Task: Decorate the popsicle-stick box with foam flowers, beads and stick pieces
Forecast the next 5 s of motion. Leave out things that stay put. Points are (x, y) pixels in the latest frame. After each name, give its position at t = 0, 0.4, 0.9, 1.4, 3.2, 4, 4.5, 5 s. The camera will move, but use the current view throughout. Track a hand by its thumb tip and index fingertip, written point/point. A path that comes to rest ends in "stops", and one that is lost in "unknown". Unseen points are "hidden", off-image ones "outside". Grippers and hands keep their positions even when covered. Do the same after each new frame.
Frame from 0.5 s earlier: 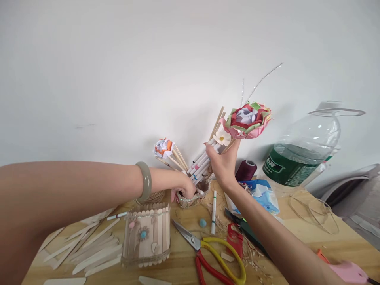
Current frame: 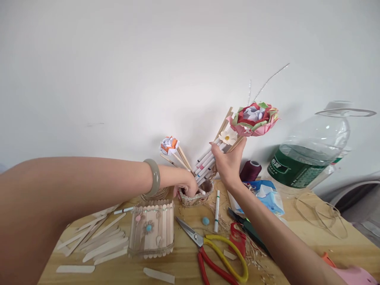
red foam rose: hidden hidden hidden (184, 181) (134, 188) (138, 186) (134, 199) outside
orange foam rose: hidden hidden hidden (176, 175) (122, 187) (124, 185) (118, 196) outside
bunch of paper flowers, markers and sticks: (230, 139) (230, 139) (229, 139) (222, 141) hidden hidden hidden (195, 176)
woven pen holder: (196, 195) (196, 195) (196, 195) (196, 195) (196, 195) hidden hidden (179, 192)

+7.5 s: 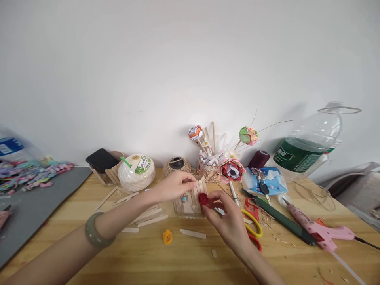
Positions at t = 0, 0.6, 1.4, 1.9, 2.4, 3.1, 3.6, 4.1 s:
red foam rose: (203, 199) (204, 200) (202, 194) (200, 196) (200, 215) (212, 241) (239, 284) outside
left hand: (199, 184)/(198, 190) (199, 181)/(197, 185) (205, 189)/(197, 189) (199, 195)/(194, 190) (198, 213)/(202, 205) (205, 244)/(211, 251) outside/(238, 271) outside/(242, 284)
right hand: (204, 204)/(206, 200) (209, 206)/(208, 202) (205, 199)/(204, 196) (214, 206)/(213, 196) (273, 220)/(270, 216) (247, 250)/(240, 237) unknown

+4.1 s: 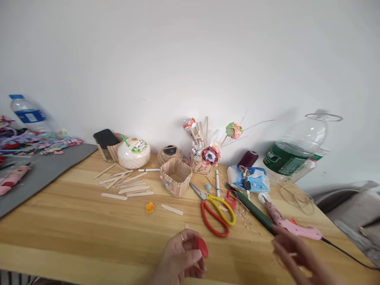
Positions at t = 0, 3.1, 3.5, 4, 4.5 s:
red foam rose: (202, 248) (230, 208) (224, 209) (213, 214) (183, 244)
pink hot glue gun: (288, 226) (273, 256) (266, 251) (265, 238) (267, 236)
left hand: (202, 250)/(199, 243) (236, 211)/(234, 208) (229, 210)/(227, 206) (218, 217)/(216, 212) (184, 243)/(185, 240)
right hand: (283, 241)/(280, 226) (275, 249)/(276, 257) (285, 266)/(268, 248) (284, 245)/(266, 223) (182, 250)/(186, 237)

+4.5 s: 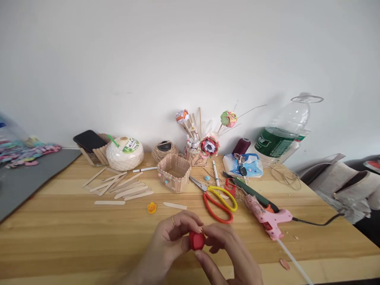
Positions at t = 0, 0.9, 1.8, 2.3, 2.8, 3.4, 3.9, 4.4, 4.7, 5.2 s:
red foam rose: (197, 240) (174, 190) (178, 175) (177, 174) (179, 175) (177, 176) stops
left hand: (198, 238)/(198, 235) (173, 194)/(173, 186) (177, 181)/(181, 169) (172, 178)/(182, 175) (174, 185)/(174, 170) (175, 182)/(178, 172) (177, 188)/(180, 177) (179, 185)/(178, 179) (177, 179)/(176, 179) (177, 173)/(179, 181)
right hand: (196, 245)/(199, 232) (181, 197)/(174, 186) (179, 174)/(175, 173) (180, 176)/(180, 173) (179, 177)/(183, 175) (180, 180)/(183, 182) (178, 178)/(183, 186) (181, 175)/(185, 189) (180, 180)/(180, 172) (183, 179)/(177, 172)

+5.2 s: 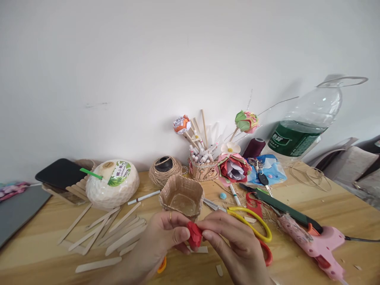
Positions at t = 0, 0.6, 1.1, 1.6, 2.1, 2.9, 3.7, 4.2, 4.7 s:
left hand: (192, 227)/(195, 234) (192, 221)/(199, 236) (194, 228)/(194, 228) (190, 222)/(197, 227) (192, 228)/(198, 228) (191, 220)/(197, 235) (191, 227)/(202, 228) (194, 227)/(205, 232) (191, 226)/(199, 223)
right hand: (202, 231)/(191, 227) (195, 243)/(195, 233) (200, 248)/(195, 234) (198, 241)/(195, 232) (198, 238)/(195, 234) (202, 242)/(193, 233) (198, 243)/(193, 228) (200, 241)/(196, 227) (200, 243)/(195, 225)

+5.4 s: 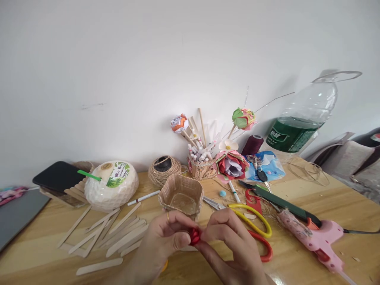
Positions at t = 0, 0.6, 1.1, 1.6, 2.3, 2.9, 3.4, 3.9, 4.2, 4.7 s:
red foam rose: (195, 236) (198, 246) (197, 245) (195, 238) (193, 231) (192, 232) (196, 248) (195, 234) stops
left hand: (192, 235)/(195, 229) (195, 244)/(198, 236) (192, 238)/(199, 233) (192, 226)/(197, 221) (191, 237)/(195, 220) (193, 239)/(194, 225) (194, 249)/(196, 237) (189, 241)/(195, 237) (192, 241)/(195, 235) (191, 237)/(192, 228)
right hand: (201, 237)/(202, 242) (208, 242)/(203, 259) (205, 244)/(201, 257) (207, 240)/(201, 254) (200, 233)/(204, 245) (192, 237)/(199, 235) (212, 260)/(205, 271) (197, 249)/(200, 243) (201, 231)/(200, 252) (202, 228)/(207, 252)

